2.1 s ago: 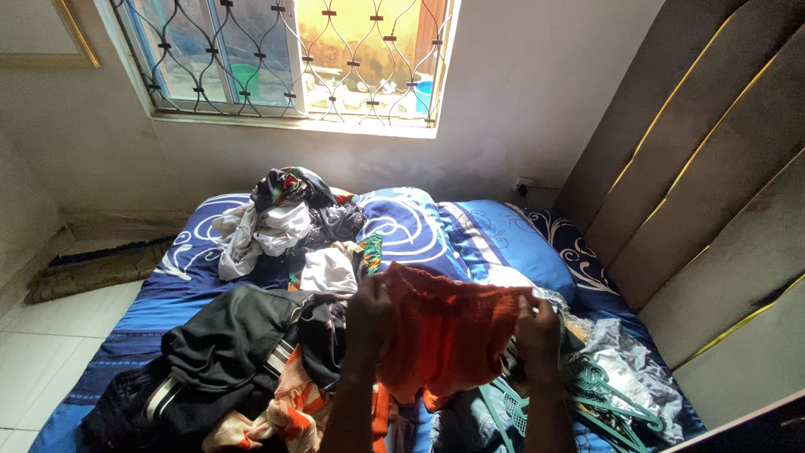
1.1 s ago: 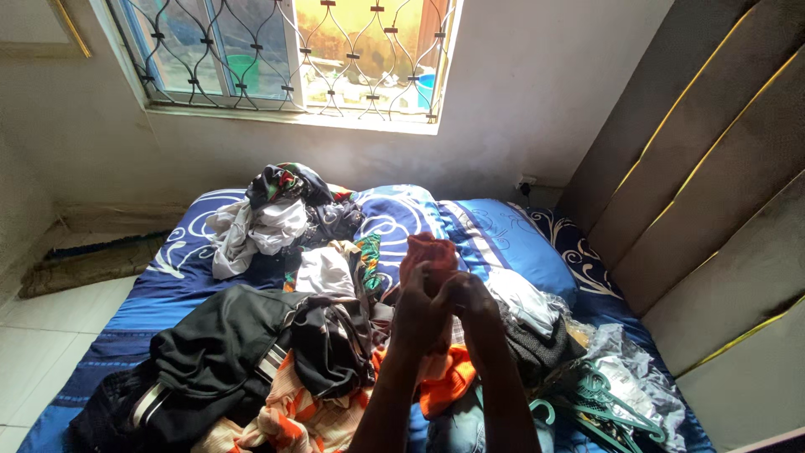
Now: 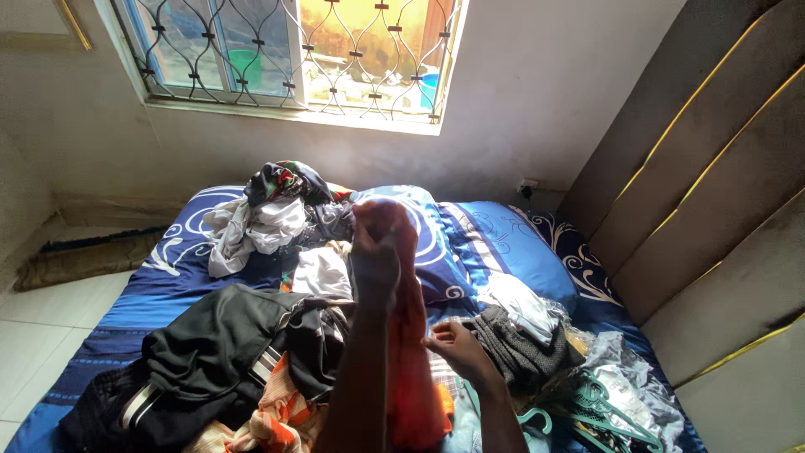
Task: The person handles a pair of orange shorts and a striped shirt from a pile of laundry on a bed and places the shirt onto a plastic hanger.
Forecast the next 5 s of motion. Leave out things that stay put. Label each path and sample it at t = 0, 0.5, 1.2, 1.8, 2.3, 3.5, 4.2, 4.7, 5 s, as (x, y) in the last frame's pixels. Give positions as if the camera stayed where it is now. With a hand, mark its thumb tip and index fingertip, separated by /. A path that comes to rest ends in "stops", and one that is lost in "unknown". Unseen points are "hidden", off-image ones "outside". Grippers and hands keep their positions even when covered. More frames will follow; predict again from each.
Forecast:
orange ribbed trousers: (410, 327) (421, 280) (428, 273) (422, 311) (464, 320) (423, 368) (429, 342) (421, 347) (427, 372)
left hand: (398, 222)/(384, 210) (406, 229)/(401, 214) (414, 230)/(396, 206) (337, 217)/(336, 211) (296, 251)/(296, 244) (408, 274)/(399, 275) (400, 270)/(410, 263) (395, 288)/(375, 278) (426, 277)/(403, 273)
right hand: (427, 340)/(435, 328) (416, 310)/(425, 302) (415, 313)/(442, 283) (495, 337)/(490, 351) (577, 279)/(554, 284) (414, 296)/(407, 279) (463, 256)/(443, 256) (453, 269)/(434, 276) (432, 273)/(422, 279)

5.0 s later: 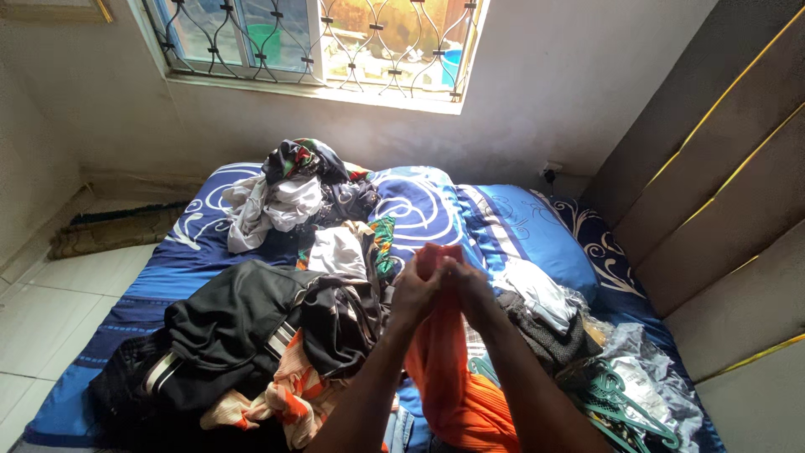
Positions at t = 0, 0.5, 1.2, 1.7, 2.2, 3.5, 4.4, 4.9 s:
orange ribbed trousers: (443, 359) (434, 323) (439, 334) (434, 347) (438, 348) (436, 328) (437, 342) (437, 314)
left hand: (445, 263)/(421, 258) (367, 250)/(370, 251) (372, 265)/(374, 244) (386, 298)/(405, 292) (368, 279)/(360, 292) (364, 257)/(361, 261) (432, 218)/(419, 218) (361, 170)/(363, 171)
right hand: (452, 260)/(441, 265) (499, 249)/(485, 248) (522, 242)/(512, 249) (512, 273)/(494, 250) (507, 286)/(514, 298) (511, 254)/(510, 249) (453, 237)/(454, 225) (490, 254)/(494, 256)

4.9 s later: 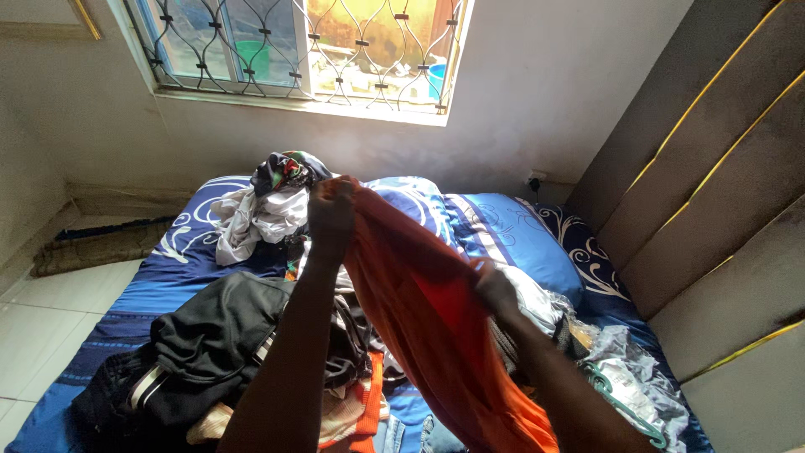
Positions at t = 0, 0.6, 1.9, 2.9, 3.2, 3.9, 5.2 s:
orange ribbed trousers: (421, 321) (394, 318) (380, 309) (368, 303) (353, 279) (384, 307) (381, 373)
left hand: (345, 181)/(347, 182) (353, 180)/(354, 181) (306, 196)/(297, 195) (206, 166)/(196, 163) (168, 161)/(158, 160) (257, 204)/(273, 205) (309, 281)/(314, 279)
right hand: (473, 262)/(477, 263) (447, 313)/(449, 315) (440, 352)/(447, 356) (511, 366)/(498, 361) (519, 333)/(507, 321) (497, 360)/(502, 359) (507, 335)/(482, 344)

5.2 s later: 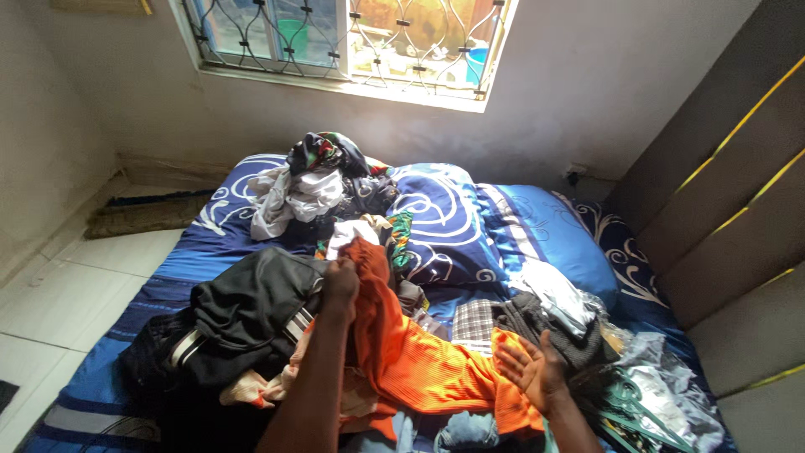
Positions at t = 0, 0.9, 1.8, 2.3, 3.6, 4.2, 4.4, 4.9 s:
orange ribbed trousers: (415, 359) (395, 353) (421, 336) (384, 322) (391, 358) (389, 353) (387, 357) (389, 348)
left hand: (348, 262)/(353, 261) (288, 317)/(290, 316) (380, 282)/(396, 289) (269, 270)/(286, 269) (307, 328)/(290, 305) (444, 368)/(436, 353) (482, 376)/(474, 362) (556, 384)/(542, 378)
right hand: (548, 332)/(518, 339) (516, 386)/(511, 396) (448, 372)/(410, 350) (599, 331)/(599, 329) (530, 392)/(547, 400) (550, 389)/(569, 372) (563, 377)/(571, 375) (553, 362)/(546, 367)

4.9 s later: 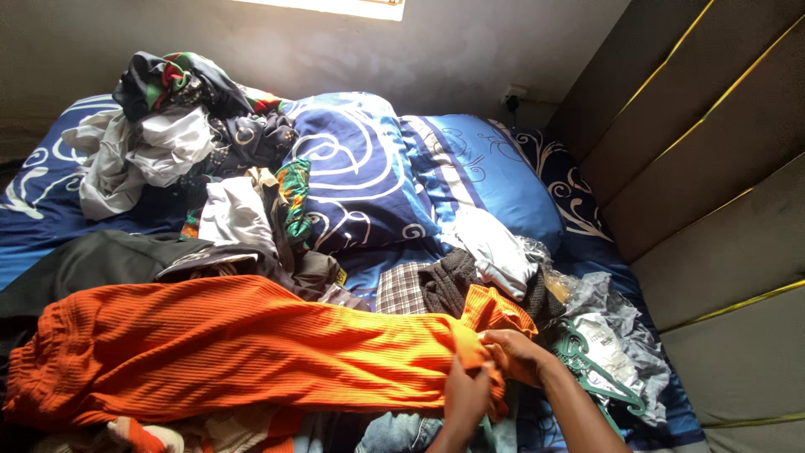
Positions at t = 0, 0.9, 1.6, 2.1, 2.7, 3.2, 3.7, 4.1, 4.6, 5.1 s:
orange ribbed trousers: (270, 352) (275, 349) (275, 346) (284, 343) (285, 345) (284, 346) (291, 345) stops
left hand: (488, 367)/(472, 357) (458, 321)/(459, 316) (446, 314)/(456, 320) (522, 341)/(512, 342) (481, 396)/(473, 416) (483, 393)/(484, 412) (512, 360)/(492, 344) (501, 355)/(488, 341) (480, 353)/(476, 341) (472, 317)/(468, 335)
right hand: (484, 337)/(476, 344) (541, 327)/(534, 334) (513, 344)/(506, 352) (520, 343)/(506, 336) (518, 346)/(505, 336) (507, 355)/(526, 347) (508, 348)/(506, 355) (516, 346)/(508, 349) (506, 344)/(498, 339) (472, 357)/(463, 345)

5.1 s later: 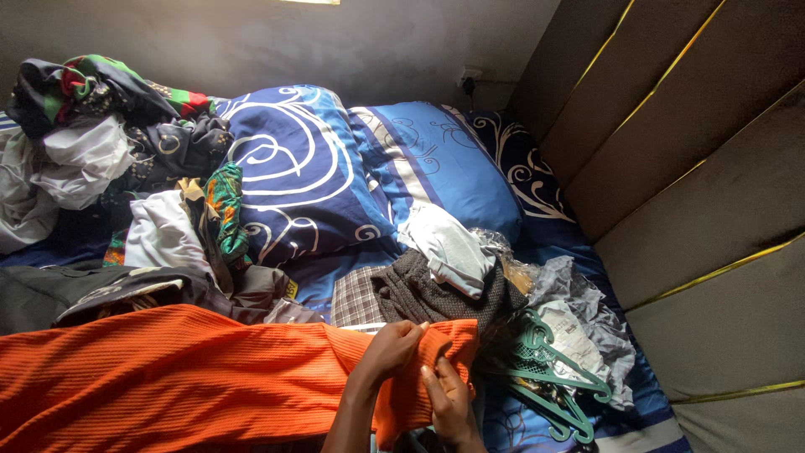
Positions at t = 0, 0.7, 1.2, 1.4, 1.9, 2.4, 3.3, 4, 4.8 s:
orange ribbed trousers: (220, 380) (228, 379) (227, 377) (230, 377) (219, 377) (186, 385) (207, 378) stops
green plastic hanger: outside outside outside outside outside (420, 405) (439, 357) (422, 362) (431, 355)
left hand: (423, 327)/(421, 345) (458, 335)/(442, 335) (450, 362)/(439, 351) (452, 382)/(442, 374) (420, 369)/(398, 346) (344, 346)/(363, 353) (418, 354)/(413, 346) (426, 384)/(439, 385) (444, 391)/(451, 374)
right hand: (424, 372)/(416, 357) (467, 424)/(465, 429) (471, 369)/(477, 362) (468, 372)/(469, 364) (418, 407)/(418, 387) (432, 413)/(445, 411) (452, 376)/(461, 362) (447, 387)/(460, 365) (460, 375)/(461, 357)

